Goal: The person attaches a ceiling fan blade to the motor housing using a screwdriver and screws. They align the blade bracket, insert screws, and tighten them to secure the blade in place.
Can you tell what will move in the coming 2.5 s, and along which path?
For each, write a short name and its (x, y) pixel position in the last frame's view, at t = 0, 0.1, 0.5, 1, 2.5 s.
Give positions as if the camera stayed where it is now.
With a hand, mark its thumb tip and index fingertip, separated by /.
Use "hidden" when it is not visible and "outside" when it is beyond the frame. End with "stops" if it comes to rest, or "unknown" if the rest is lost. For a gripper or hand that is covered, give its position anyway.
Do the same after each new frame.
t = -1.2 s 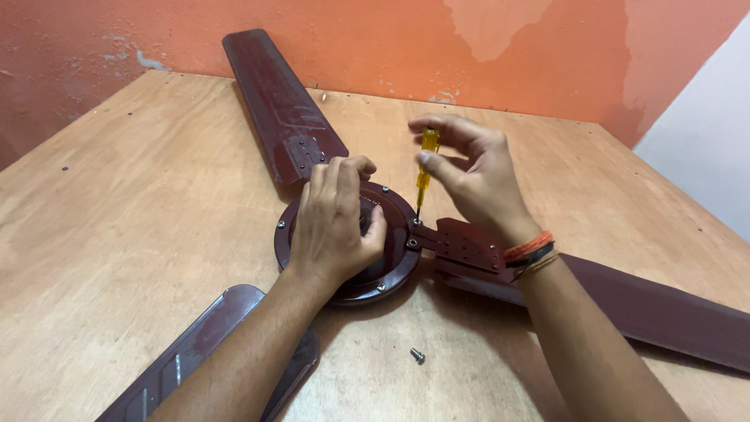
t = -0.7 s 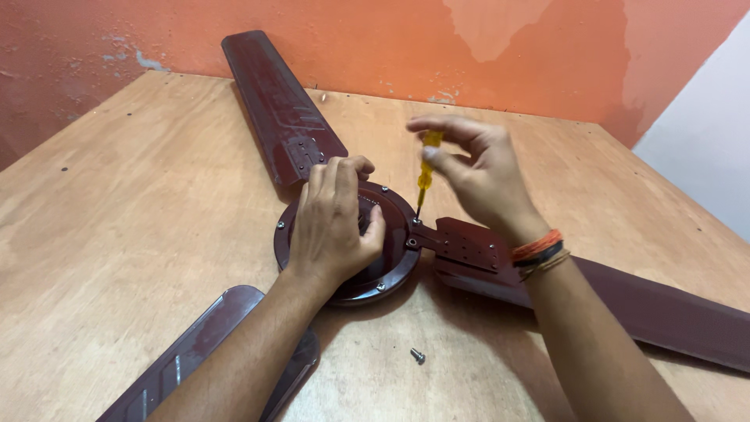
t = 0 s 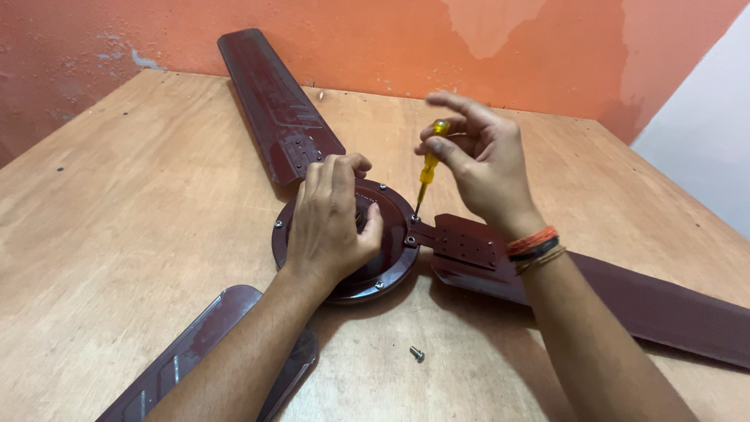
right hand: (427, 141)/(422, 110) (431, 140)/(423, 112) (431, 138)/(425, 110) (420, 151)/(421, 120) (418, 155)/(417, 119)

